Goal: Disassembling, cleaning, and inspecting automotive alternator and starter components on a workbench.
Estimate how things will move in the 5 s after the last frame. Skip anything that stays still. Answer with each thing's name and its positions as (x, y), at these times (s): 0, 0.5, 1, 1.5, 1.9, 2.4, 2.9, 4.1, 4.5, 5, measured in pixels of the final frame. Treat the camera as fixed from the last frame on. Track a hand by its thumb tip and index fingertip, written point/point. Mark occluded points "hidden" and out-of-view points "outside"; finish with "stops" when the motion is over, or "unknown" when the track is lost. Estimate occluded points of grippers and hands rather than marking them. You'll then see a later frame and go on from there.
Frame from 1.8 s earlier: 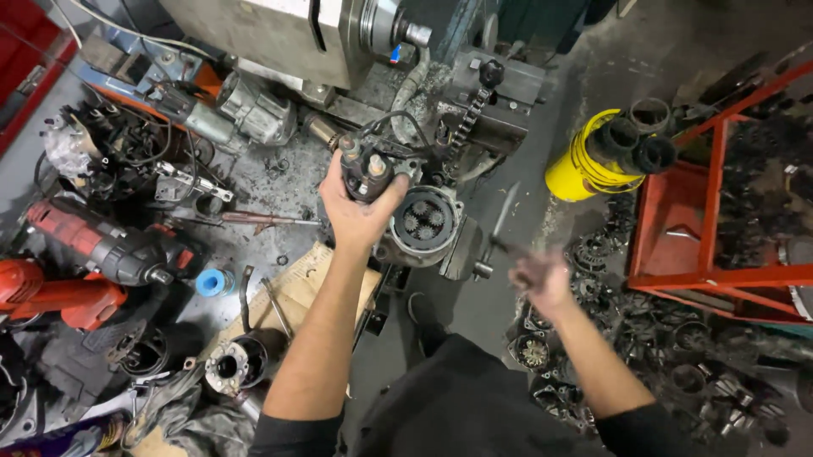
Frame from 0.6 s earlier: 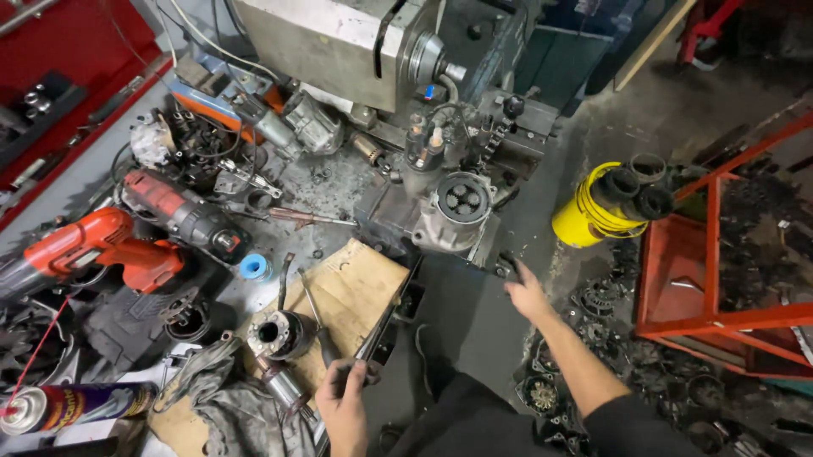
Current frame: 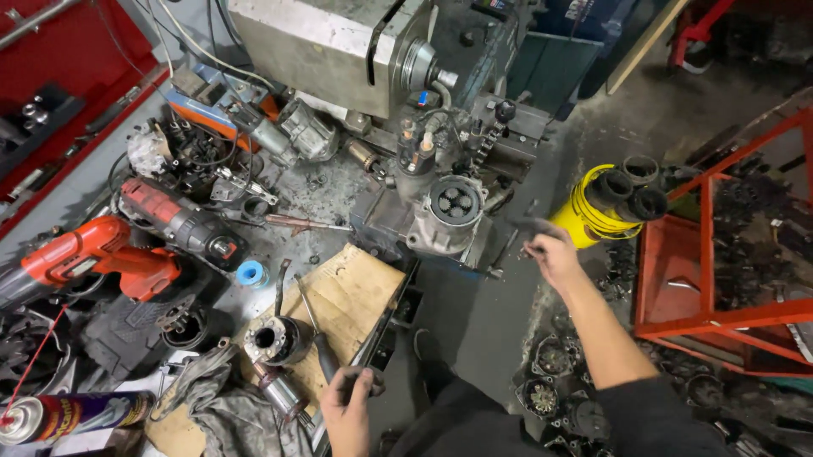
steel vise handle: (512, 239) (479, 299) (484, 272) (492, 259) (493, 247) (489, 217) (475, 205) (481, 223) (471, 277) (457, 295)
left hand: (366, 377)/(371, 376) (387, 378)/(389, 381) (449, 373)/(442, 354) (470, 358)/(474, 352) (478, 354)/(472, 343) (454, 303)/(438, 291) (444, 258)/(427, 227) (454, 254)/(427, 198) (463, 282)/(446, 215) (331, 447)/(318, 436)
right hand: (534, 248)/(522, 224) (476, 335)/(464, 331) (487, 306)/(472, 332) (480, 331)/(482, 340) (487, 318)/(489, 327) (518, 293)/(496, 303) (502, 267)/(497, 276) (504, 252)/(499, 273) (500, 313)/(500, 324) (527, 432)/(525, 419)

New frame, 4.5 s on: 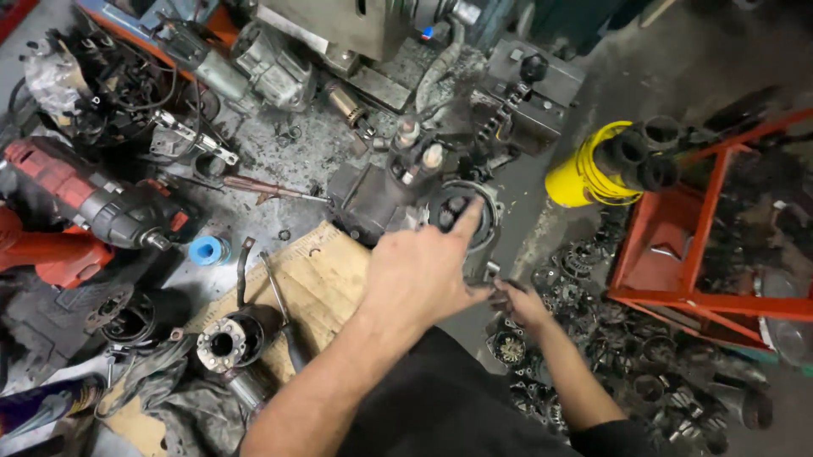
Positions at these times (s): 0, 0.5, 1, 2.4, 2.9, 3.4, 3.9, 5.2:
steel vise handle: (493, 277) (470, 303) (446, 331) stops
gray rag: (184, 400) (184, 400) (169, 453) (343, 443) (388, 422) (391, 431) outside outside
starter armature: (250, 391) (250, 391) (250, 391) (250, 391) (246, 372) (227, 414) (259, 456) outside
left hand: (490, 297)/(474, 205) (324, 447)/(309, 433) outside outside (255, 391)/(226, 398) (210, 425)/(216, 411) outside/(232, 453) outside/(318, 456)
right hand: (497, 280)/(495, 289) (504, 383)/(503, 369) (435, 356)/(458, 345) (385, 442)/(364, 413) (417, 431)/(436, 411) outside/(392, 444) outside outside

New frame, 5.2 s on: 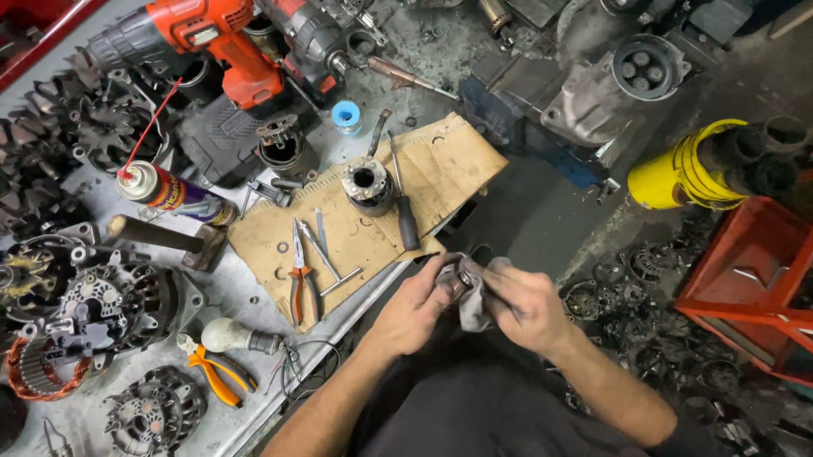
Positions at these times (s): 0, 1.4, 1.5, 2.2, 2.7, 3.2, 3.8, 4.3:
gray rag: (470, 292) (483, 310) (484, 310) (495, 325) (494, 317) (507, 340) (549, 276) (515, 297)
starter armature: (455, 282) (470, 320) (470, 320) (482, 317) (483, 320) (479, 338) (479, 298) (451, 266)
left hand: (450, 290)/(463, 260) (491, 382)/(497, 284) (491, 381)/(495, 284) (502, 378)/(496, 269) (520, 379)/(486, 247) (468, 391)/(512, 315) (488, 311)/(485, 261) (375, 244)/(465, 228)
right hand: (484, 294)/(474, 272) (511, 341)/(501, 317) (511, 339)/(501, 313) (514, 344)/(505, 302) (489, 329)/(490, 304) (495, 345)/(496, 328) (547, 285)/(547, 272) (488, 324)/(470, 286)

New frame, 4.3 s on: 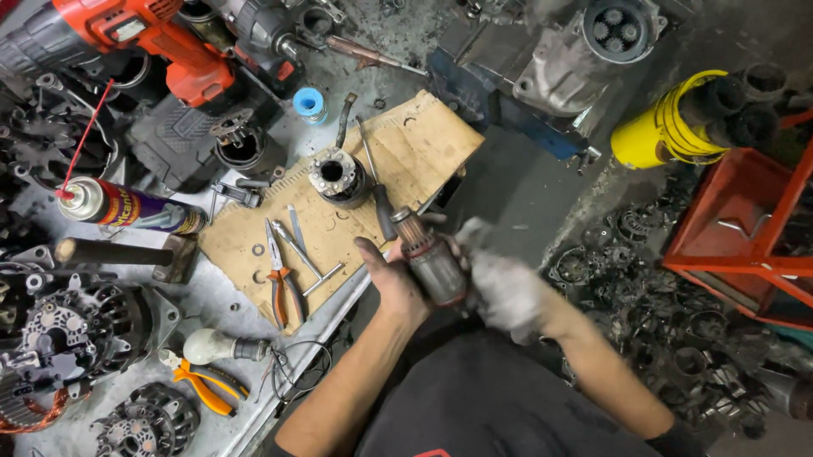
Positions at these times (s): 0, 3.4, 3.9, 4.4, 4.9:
gray rag: (502, 286) hidden hidden (382, 324) (404, 340)
starter armature: (432, 261) hidden hidden (378, 310) (279, 336)

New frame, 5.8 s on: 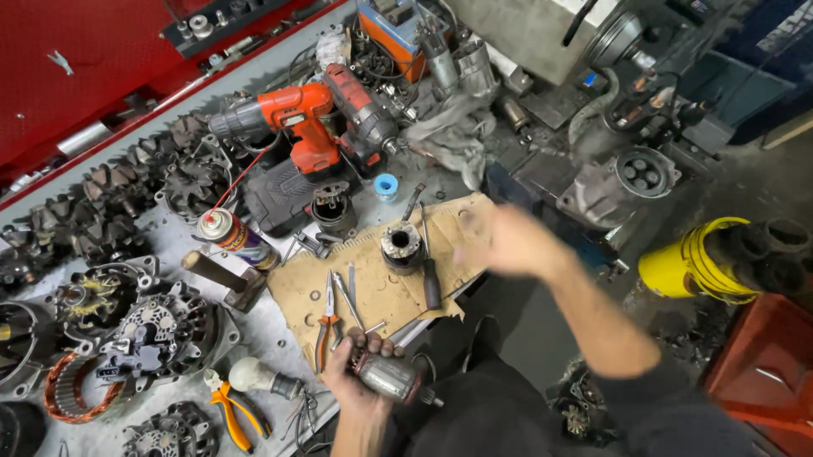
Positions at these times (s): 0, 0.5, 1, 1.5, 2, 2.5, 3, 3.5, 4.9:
starter armature: (387, 376) (473, 339) (595, 374) (634, 358) (600, 342) (540, 352) (608, 311) (730, 260) (734, 135)
left hand: (347, 341)/(359, 345) (481, 317)/(472, 315) (469, 208)/(464, 203) (463, 202)/(451, 204) (517, 258)/(499, 260) (330, 319)/(309, 319) (543, 282)/(540, 254) (657, 205)/(637, 154) (577, 223)/(573, 217)
right hand: (463, 259)/(464, 229) (479, 390)/(464, 344) (598, 399)/(567, 379) (645, 388)/(602, 373) (621, 363)/(579, 361) (563, 375)/(526, 377) (625, 347)/(575, 327) (747, 284)/(684, 264) (696, 179)/(707, 130)

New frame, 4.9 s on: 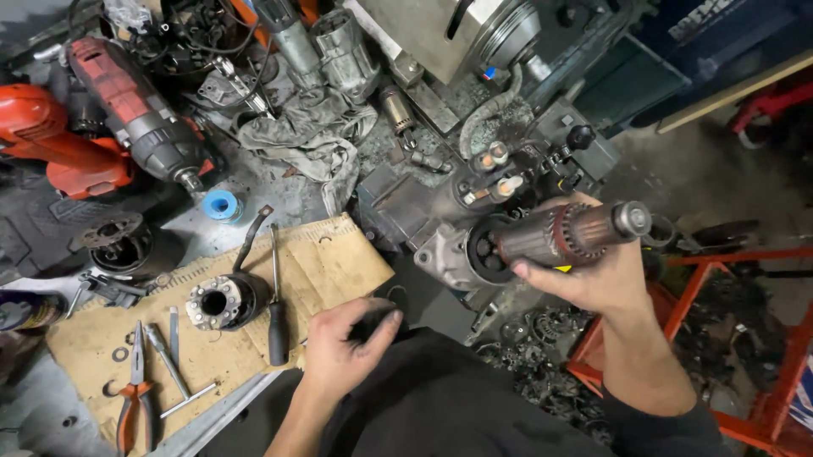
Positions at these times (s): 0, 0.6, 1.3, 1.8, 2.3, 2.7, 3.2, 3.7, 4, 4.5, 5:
starter armature: (559, 236) (527, 251) (524, 247) (530, 208) (569, 159) (531, 213) (525, 226) (593, 231) (395, 278) (304, 256) (288, 267)
left hand: (392, 320)/(390, 310) (360, 347)/(357, 337) (345, 387)/(343, 377) (311, 422)/(307, 412) (249, 359)/(214, 341) (228, 327)/(152, 309) (300, 343)/(280, 324) (306, 356)/(296, 346) (305, 365)/(297, 357) (236, 442)/(226, 437) (234, 364)/(222, 358)
right hand: (521, 275)/(538, 213) (564, 294)/(577, 199) (569, 262)/(582, 208) (562, 224)/(557, 169) (605, 269)/(616, 253) (544, 308)/(558, 298) (479, 240)/(518, 229) (588, 250)/(607, 205) (384, 296)/(387, 261) (289, 263)/(318, 247) (313, 302)/(347, 285)

